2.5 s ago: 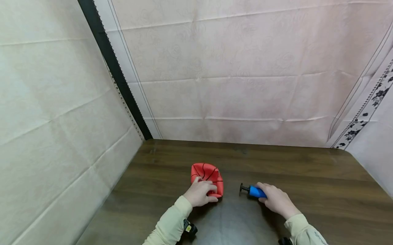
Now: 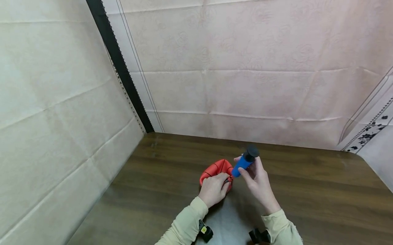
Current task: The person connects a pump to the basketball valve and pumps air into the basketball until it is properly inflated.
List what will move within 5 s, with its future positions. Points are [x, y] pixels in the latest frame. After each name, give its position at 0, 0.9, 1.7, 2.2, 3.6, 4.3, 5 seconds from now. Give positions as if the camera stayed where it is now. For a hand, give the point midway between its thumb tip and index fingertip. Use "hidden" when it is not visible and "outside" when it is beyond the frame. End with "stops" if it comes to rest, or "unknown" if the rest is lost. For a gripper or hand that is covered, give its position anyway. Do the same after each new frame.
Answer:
red deflated basketball: [217, 176] [216, 175] [217, 176] [216, 175] [215, 175] [209, 164] [206, 168]
blue hand pump with black plunger: [243, 164] [239, 165] [233, 165] [238, 163] [231, 166] [237, 167] [239, 177]
left hand: [228, 182] [228, 183] [227, 184] [228, 180] [224, 180] [218, 170] [217, 178]
right hand: [239, 162] [234, 165] [229, 165] [234, 161] [226, 167] [240, 162] [254, 175]

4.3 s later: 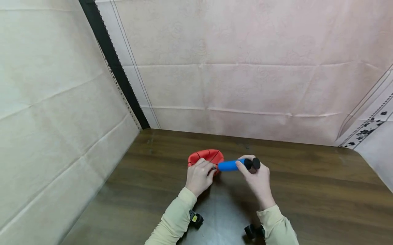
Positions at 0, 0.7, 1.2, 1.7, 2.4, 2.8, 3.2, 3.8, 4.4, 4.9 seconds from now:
red deflated basketball: [206, 163] [203, 166] [204, 172] [199, 177] [198, 178] [199, 178] [196, 178] stops
blue hand pump with black plunger: [235, 165] [237, 175] [240, 180] [239, 181] [236, 182] [236, 182] [232, 181] [233, 182] [233, 182] [229, 179]
left hand: [215, 168] [214, 176] [245, 175] [247, 181] [244, 182] [245, 183] [240, 180] [239, 180] [240, 181] [237, 177]
right hand: [237, 160] [252, 173] [253, 176] [270, 177] [275, 183] [251, 183] [268, 181] [269, 179] [250, 183] [273, 179]

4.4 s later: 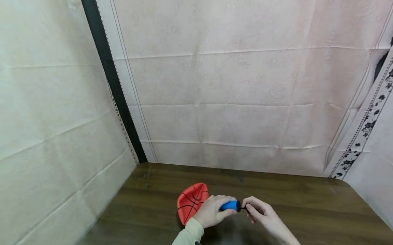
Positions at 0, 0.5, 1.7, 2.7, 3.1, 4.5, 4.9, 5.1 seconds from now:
blue hand pump with black plunger: [228, 206] [224, 202] [222, 201] [222, 200] [223, 201] [224, 201] [228, 203] [223, 201]
right hand: [244, 205] [264, 200] [263, 199] [263, 197] [259, 197] [248, 200] [240, 201] [247, 199]

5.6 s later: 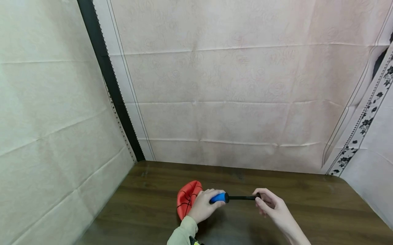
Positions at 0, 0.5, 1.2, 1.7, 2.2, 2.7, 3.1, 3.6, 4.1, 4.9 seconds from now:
blue hand pump with black plunger: [218, 198] [226, 204] [217, 195] [224, 202] [215, 196] [222, 200] [224, 205] [218, 199] [225, 204] [216, 200]
left hand: [225, 196] [232, 203] [224, 194] [231, 201] [223, 195] [230, 200] [231, 205] [225, 197] [232, 204] [224, 200]
right hand: [252, 196] [236, 203] [257, 195] [236, 202] [255, 195] [241, 200] [235, 204] [259, 195] [237, 204] [255, 203]

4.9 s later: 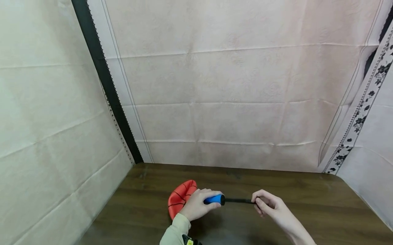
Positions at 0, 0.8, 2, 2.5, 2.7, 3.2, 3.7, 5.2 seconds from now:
blue hand pump with black plunger: [214, 199] [216, 201] [214, 199] [218, 201] [220, 205] [213, 201] [220, 205] [218, 202]
left hand: [222, 199] [224, 202] [222, 200] [226, 203] [228, 207] [222, 201] [228, 206] [225, 202]
right hand: [251, 201] [242, 208] [246, 206] [241, 206] [233, 211] [248, 209] [238, 209] [238, 205]

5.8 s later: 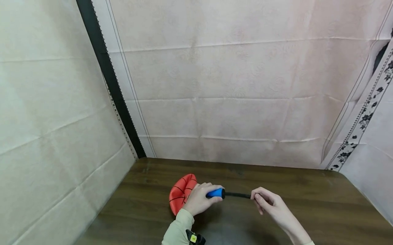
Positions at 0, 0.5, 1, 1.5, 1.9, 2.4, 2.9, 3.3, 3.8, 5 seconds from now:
red deflated basketball: [184, 194] [193, 195] [183, 192] [187, 194] [188, 194] [189, 193] [189, 193] [182, 192] [189, 193] [186, 191]
blue hand pump with black plunger: [214, 194] [225, 203] [214, 194] [220, 200] [219, 197] [217, 197] [219, 200] [213, 194] [222, 202] [220, 201]
left hand: [223, 193] [233, 203] [221, 193] [228, 201] [225, 197] [223, 197] [225, 199] [220, 195] [228, 203] [227, 203]
right hand: [252, 198] [236, 205] [252, 200] [233, 204] [244, 198] [244, 199] [237, 204] [249, 201] [234, 207] [233, 209]

